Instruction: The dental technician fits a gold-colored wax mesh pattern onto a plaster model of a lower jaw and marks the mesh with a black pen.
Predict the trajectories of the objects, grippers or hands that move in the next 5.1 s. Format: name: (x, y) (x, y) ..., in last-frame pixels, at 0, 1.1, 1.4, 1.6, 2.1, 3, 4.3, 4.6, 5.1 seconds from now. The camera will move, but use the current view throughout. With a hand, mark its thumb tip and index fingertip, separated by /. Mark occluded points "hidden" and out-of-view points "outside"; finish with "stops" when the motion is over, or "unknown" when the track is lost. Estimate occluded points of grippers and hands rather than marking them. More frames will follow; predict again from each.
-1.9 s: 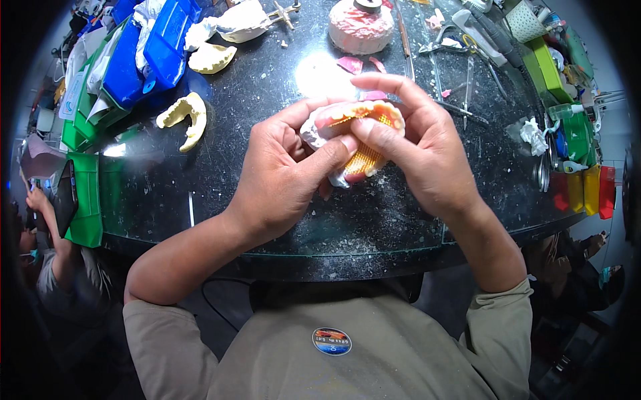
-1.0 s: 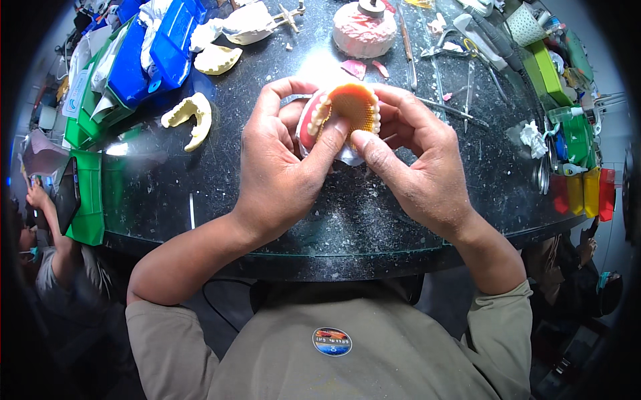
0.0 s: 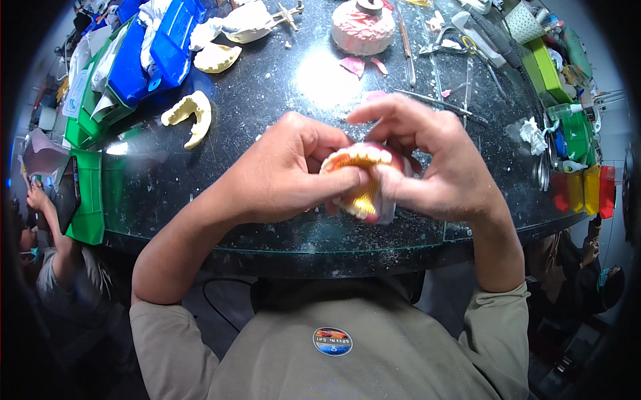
plaster denture model with gold mesh: (365, 178) (356, 125) (354, 122) (348, 115) (348, 117) (346, 120) (361, 137) (359, 134) (362, 142)
left hand: (367, 175)/(369, 168) (353, 129)/(355, 119) (351, 121)/(354, 118) (347, 116)/(351, 112) (350, 118)/(350, 110) (344, 120)/(345, 112) (357, 141)/(364, 126) (356, 141)/(359, 121) (363, 145)/(367, 135)
right hand: (390, 174)/(359, 117) (397, 117)/(382, 87) (385, 139)/(380, 96) (379, 146)/(383, 126) (382, 143)/(384, 129) (374, 150)/(380, 137) (380, 128)/(364, 94) (377, 127)/(360, 89) (373, 132)/(355, 104)

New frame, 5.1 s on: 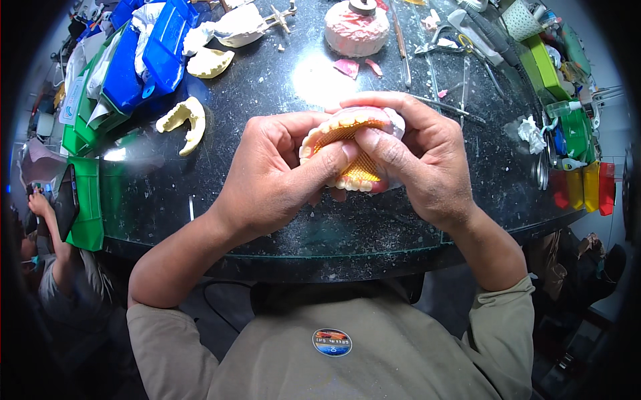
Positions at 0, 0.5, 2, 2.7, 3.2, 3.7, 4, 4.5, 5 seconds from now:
plaster denture model with gold mesh: (356, 147) (355, 145) (360, 156) (364, 150) (371, 156) (370, 156) (373, 164) (370, 159) (373, 169)
left hand: (356, 149)/(361, 139) (354, 147)/(361, 131) (357, 153)/(367, 146) (352, 150)/(365, 152) (358, 161)/(370, 156) (358, 162)/(370, 157) (361, 171)/(375, 161) (356, 166)/(370, 158) (356, 177)/(375, 150)
right hand: (367, 137)/(348, 108) (364, 133)/(344, 101) (359, 142)/(344, 115) (358, 140)/(342, 110) (361, 142)/(349, 117) (357, 150)/(344, 120) (362, 156)/(351, 127) (354, 157)/(345, 121) (356, 164)/(350, 136)

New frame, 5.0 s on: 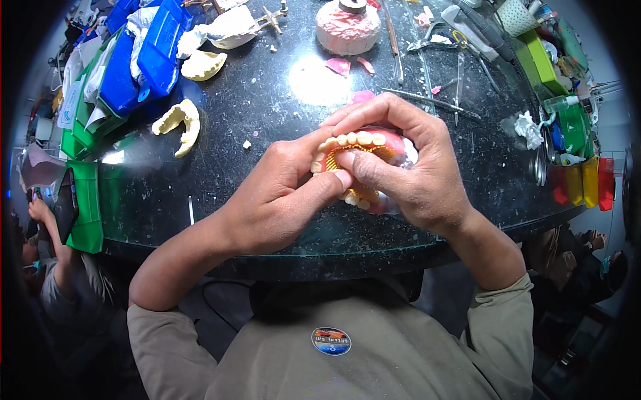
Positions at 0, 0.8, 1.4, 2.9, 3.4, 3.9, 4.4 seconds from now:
plaster denture model with gold mesh: (364, 166) (370, 147) (374, 157) (326, 104) (327, 107) (333, 126) (338, 138)
left hand: (346, 175)/(366, 147) (355, 175)/(374, 122) (361, 193)/(375, 119) (320, 117)/(321, 78) (328, 124)/(326, 81) (332, 131)/(332, 98) (347, 145)/(342, 104)
right hand: (346, 162)/(340, 134) (356, 136)/(347, 107) (357, 147)/(346, 118) (371, 144)/(351, 72) (361, 142)/(353, 76) (365, 124)/(349, 85) (355, 122)/(338, 101)

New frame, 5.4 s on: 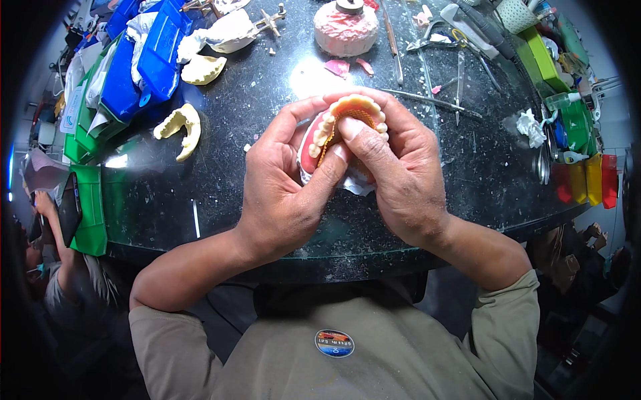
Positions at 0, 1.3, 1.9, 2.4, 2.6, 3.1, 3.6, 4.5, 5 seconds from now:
plaster denture model with gold mesh: (343, 138) (346, 145) (346, 147) (349, 150) (352, 159) (351, 164) (351, 162) (343, 139) (343, 145)
left hand: (346, 151)/(335, 99) (345, 155)/(346, 103) (348, 156)/(353, 106) (349, 157)/(355, 115) (351, 158)/(359, 132) (350, 162)/(359, 121) (349, 161)/(359, 122) (346, 145)/(343, 109) (345, 153)/(342, 106)
right hand: (349, 124)/(330, 97) (355, 128)/(338, 104) (351, 131)/(334, 106) (353, 132)/(337, 109) (353, 135)/(333, 110) (351, 146)/(330, 122) (353, 140)/(331, 120) (352, 139)/(346, 94) (349, 142)/(338, 98)

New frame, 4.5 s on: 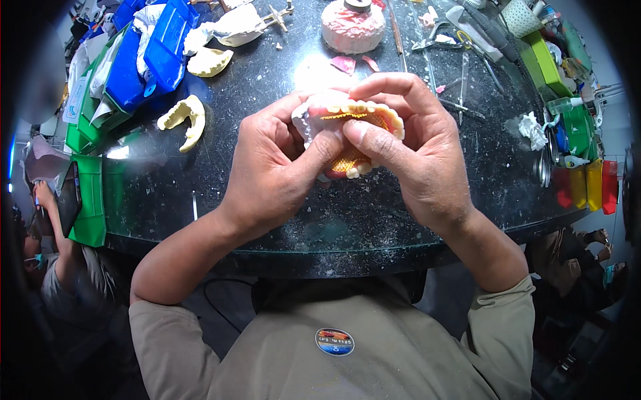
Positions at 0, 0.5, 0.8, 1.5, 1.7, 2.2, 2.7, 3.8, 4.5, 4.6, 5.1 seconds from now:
plaster denture model with gold mesh: (348, 133) (347, 139) (347, 142) (348, 145) (351, 145) (350, 144) (340, 131) (344, 146) (341, 154) (344, 157) (340, 148)
left hand: (350, 138)/(348, 104) (349, 146)/(346, 101) (343, 150)/(346, 98) (355, 144)/(349, 122) (355, 145)/(353, 120) (352, 145)/(352, 122) (331, 122)/(344, 129) (347, 142)/(349, 129) (344, 148)/(347, 135) (346, 151)/(349, 137) (337, 144)/(342, 129)
right hand: (356, 132)/(351, 88) (353, 135)/(343, 92) (359, 143)/(348, 96) (344, 130)/(333, 107) (344, 129)/(333, 107) (340, 126)/(332, 107) (393, 90)/(366, 77) (357, 125)/(357, 111) (348, 139)/(348, 122) (343, 139)/(347, 123) (376, 91)/(368, 92)

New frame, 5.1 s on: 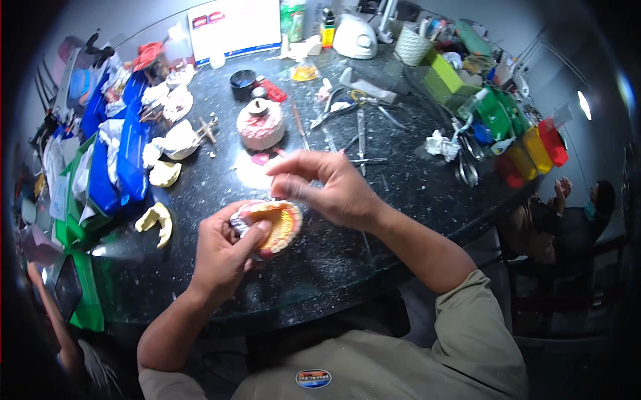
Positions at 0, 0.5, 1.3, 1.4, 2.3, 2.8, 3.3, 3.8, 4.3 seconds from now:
plaster denture model with gold mesh: (270, 226) (250, 221) (270, 221) (266, 219) (264, 216) (261, 210) (268, 218) (269, 223) (269, 223)
black pen with white end: hidden hidden hidden hidden (315, 197) (327, 180) (310, 208) (299, 221) (298, 225)
left hand: (266, 224)/(269, 211) (250, 215)/(253, 202) (262, 217)/(271, 206) (262, 219)/(273, 205) (252, 215)/(273, 207) (223, 211)/(264, 205) (252, 220)/(276, 207) (259, 220)/(276, 208) (258, 222)/(275, 211)
right hand: (281, 179)/(278, 180) (476, 69)/(473, 67) (496, 154)/(501, 150) (509, 152)/(508, 144) (307, 213)/(312, 183) (331, 193)/(323, 160) (306, 220)/(300, 199) (292, 232)/(290, 214) (290, 230)/(283, 220)

